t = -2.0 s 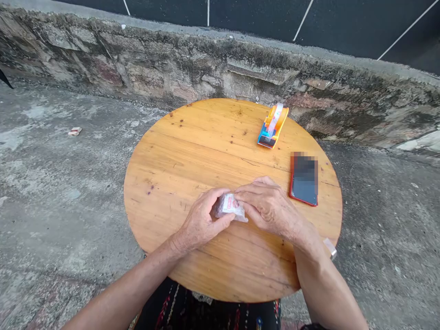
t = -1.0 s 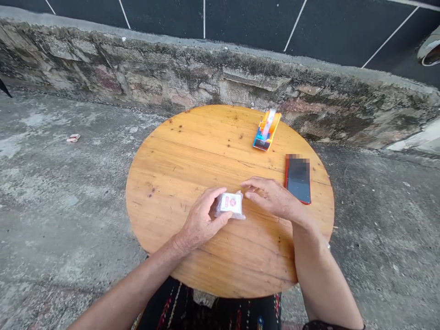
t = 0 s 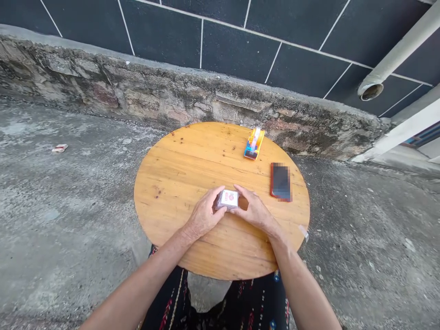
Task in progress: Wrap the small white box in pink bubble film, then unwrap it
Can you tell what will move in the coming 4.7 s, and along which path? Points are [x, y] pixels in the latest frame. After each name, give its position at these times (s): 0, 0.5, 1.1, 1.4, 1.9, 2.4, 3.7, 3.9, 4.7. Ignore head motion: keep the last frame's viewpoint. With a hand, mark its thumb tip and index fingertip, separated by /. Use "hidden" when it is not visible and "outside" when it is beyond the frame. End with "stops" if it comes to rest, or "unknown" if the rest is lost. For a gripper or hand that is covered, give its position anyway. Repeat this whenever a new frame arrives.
left hand: [222, 207]/[225, 187] [223, 208]/[226, 189] [223, 207]/[226, 189] [224, 209]/[224, 187] [223, 209]/[220, 185] [223, 211]/[220, 183] [218, 209]/[219, 186] [214, 207]/[217, 202] [216, 208]/[219, 207]
right hand: [232, 209]/[233, 185] [232, 212]/[233, 190] [230, 214]/[232, 191] [234, 214]/[239, 184] [235, 212]/[237, 183] [234, 218]/[240, 182] [242, 216]/[245, 186] [242, 215]/[241, 205] [242, 212]/[241, 214]

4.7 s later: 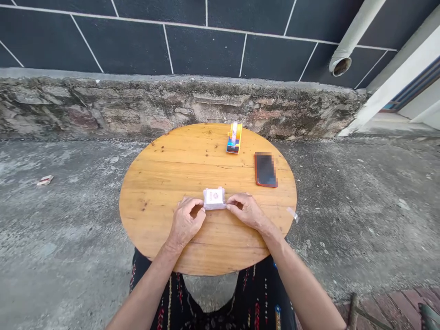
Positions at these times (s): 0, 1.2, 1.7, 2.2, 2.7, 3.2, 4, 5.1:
left hand: [203, 208]/[205, 206] [204, 205]/[212, 194] [196, 202]/[199, 193] [207, 204]/[209, 193] [203, 202]/[205, 191] [207, 203]/[209, 192] [205, 204]/[209, 193] [205, 208]/[209, 198]
right hand: [229, 206]/[229, 208] [225, 206]/[220, 190] [235, 209]/[232, 191] [222, 216]/[225, 189] [226, 214]/[231, 192] [222, 216]/[224, 191] [219, 228]/[225, 201] [220, 196]/[216, 195]

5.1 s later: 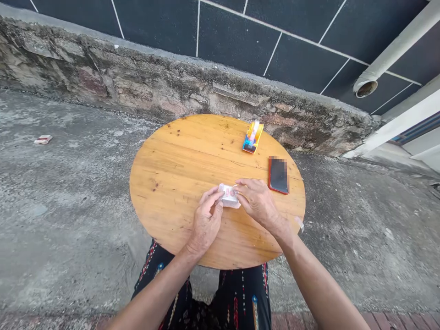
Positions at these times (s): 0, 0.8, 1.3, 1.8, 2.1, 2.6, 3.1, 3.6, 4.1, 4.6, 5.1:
small white box with red logo: [230, 195] [229, 196] [229, 195] [229, 196] [230, 196] [229, 195] [228, 196] [230, 200] [230, 205] stops
pink bubble film sheet: [230, 197] [229, 196] [229, 196] [229, 197] [230, 196] [228, 196] [228, 193] [230, 195] [232, 194] [236, 190] [235, 191]
left hand: [220, 202]/[226, 193] [219, 203]/[227, 193] [219, 203]/[227, 192] [219, 203]/[227, 191] [219, 204]/[226, 192] [222, 204]/[225, 193] [225, 201]/[220, 192] [226, 203]/[221, 189] [226, 211]/[227, 197] [224, 213]/[231, 207] [224, 214]/[231, 206]
right hand: [237, 193]/[232, 191] [234, 194]/[231, 191] [234, 186]/[231, 189] [235, 191]/[232, 192] [234, 186]/[232, 190] [234, 181]/[234, 185] [237, 182]/[238, 188] [241, 175]/[240, 180] [240, 158]/[238, 164] [247, 150]/[245, 154] [245, 149]/[240, 153]

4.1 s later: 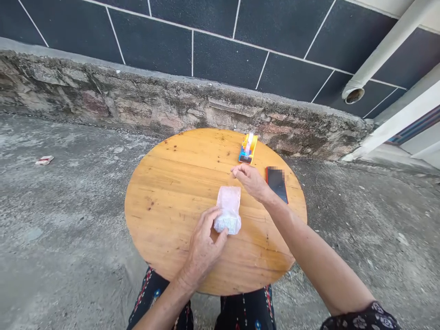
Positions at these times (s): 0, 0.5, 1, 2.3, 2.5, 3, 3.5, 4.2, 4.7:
pink bubble film sheet: [228, 210] [232, 205] [232, 206] [234, 206] [235, 206] [234, 206] [230, 203] [229, 215] [227, 222]
left hand: [223, 228]/[224, 213] [222, 231]/[228, 224] [221, 231]/[228, 223] [225, 183]/[225, 179] [221, 182]/[220, 178] [224, 193]/[221, 195] [210, 191]/[206, 190] [206, 202]/[203, 188] [202, 207]/[199, 188]
right hand: [235, 172]/[234, 177] [242, 163]/[240, 168] [240, 161]/[236, 165] [250, 185]/[247, 191] [254, 186]/[249, 191] [252, 188]/[248, 190] [258, 186]/[256, 182] [268, 288]/[260, 287] [234, 279]/[221, 278]

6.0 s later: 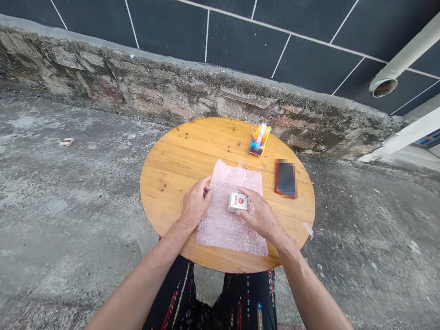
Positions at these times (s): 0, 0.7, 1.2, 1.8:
small white box with red logo: [238, 203] [279, 208] [290, 208] [290, 208]
left hand: [210, 190]/[211, 179] [210, 191]/[211, 179] [208, 188]/[209, 177] [228, 210]/[229, 192]
right hand: [241, 210]/[237, 190] [279, 213]/[282, 196] [272, 222]/[270, 207] [239, 210]/[238, 195]

